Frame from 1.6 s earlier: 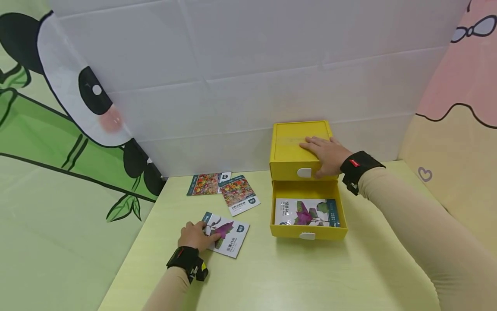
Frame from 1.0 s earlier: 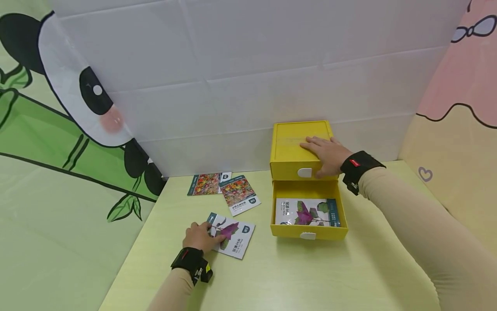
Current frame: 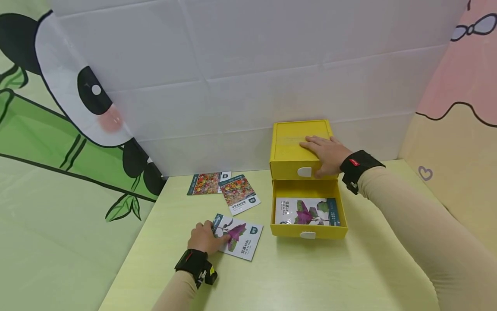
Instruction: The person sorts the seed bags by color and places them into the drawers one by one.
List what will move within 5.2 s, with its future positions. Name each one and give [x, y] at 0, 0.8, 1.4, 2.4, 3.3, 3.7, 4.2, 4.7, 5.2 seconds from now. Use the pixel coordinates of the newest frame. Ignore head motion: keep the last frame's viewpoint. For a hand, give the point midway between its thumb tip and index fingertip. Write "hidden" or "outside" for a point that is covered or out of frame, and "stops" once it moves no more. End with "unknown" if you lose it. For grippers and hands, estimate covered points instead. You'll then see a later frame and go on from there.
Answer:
white seed bag with purple leaf picture: [238, 237] [236, 236] [239, 236] [238, 237] [228, 213] [232, 206] [241, 195] [250, 192] [259, 194]
left hand: [213, 229] [211, 233] [214, 234] [207, 230] [196, 207] [198, 199] [209, 190] [220, 186] [231, 188]

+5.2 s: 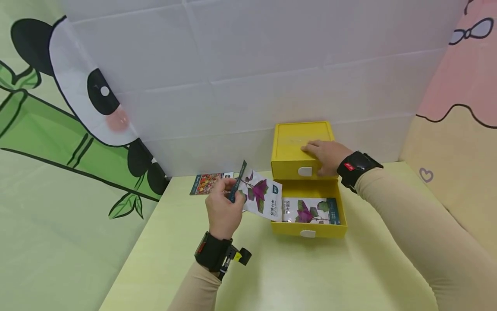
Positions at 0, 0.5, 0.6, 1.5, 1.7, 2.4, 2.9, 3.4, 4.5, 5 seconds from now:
white seed bag with purple leaf picture: [259, 193] [269, 196] [270, 196] [279, 199] [281, 199] [286, 202] [291, 203] [297, 203] [308, 207] [305, 204]
left hand: [231, 186] [240, 188] [241, 188] [249, 193] [248, 193] [250, 198] [255, 201] [261, 203] [269, 208] [269, 218]

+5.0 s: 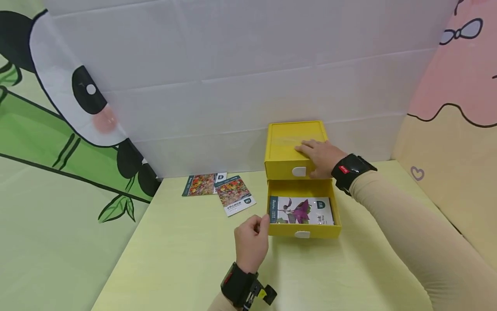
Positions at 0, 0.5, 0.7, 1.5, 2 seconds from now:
left hand: [263, 219] [290, 238] [295, 237] [297, 228] unknown

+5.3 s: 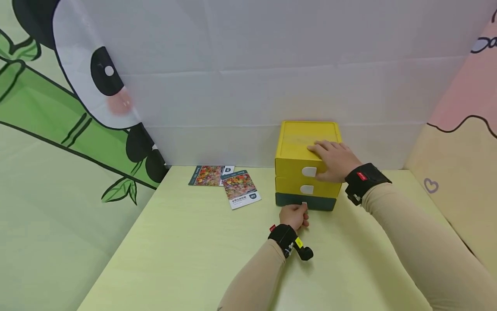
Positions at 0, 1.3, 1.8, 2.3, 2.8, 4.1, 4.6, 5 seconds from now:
dark green drawer with pull tab: [307, 202] [305, 205] [306, 206] [305, 212] [306, 216] [307, 223] stops
left hand: [299, 207] [299, 212] [299, 214] [297, 224] [299, 235] [300, 250] [288, 253] [248, 230]

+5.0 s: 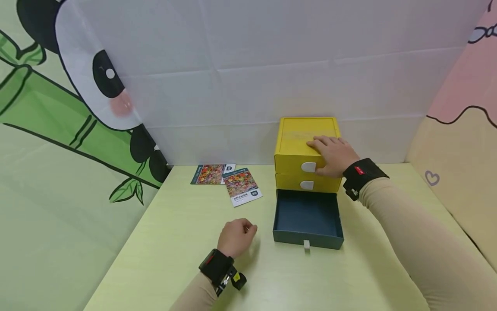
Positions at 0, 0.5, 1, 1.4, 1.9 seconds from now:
left hand: [248, 227] [233, 194] [239, 198] [239, 201] unknown

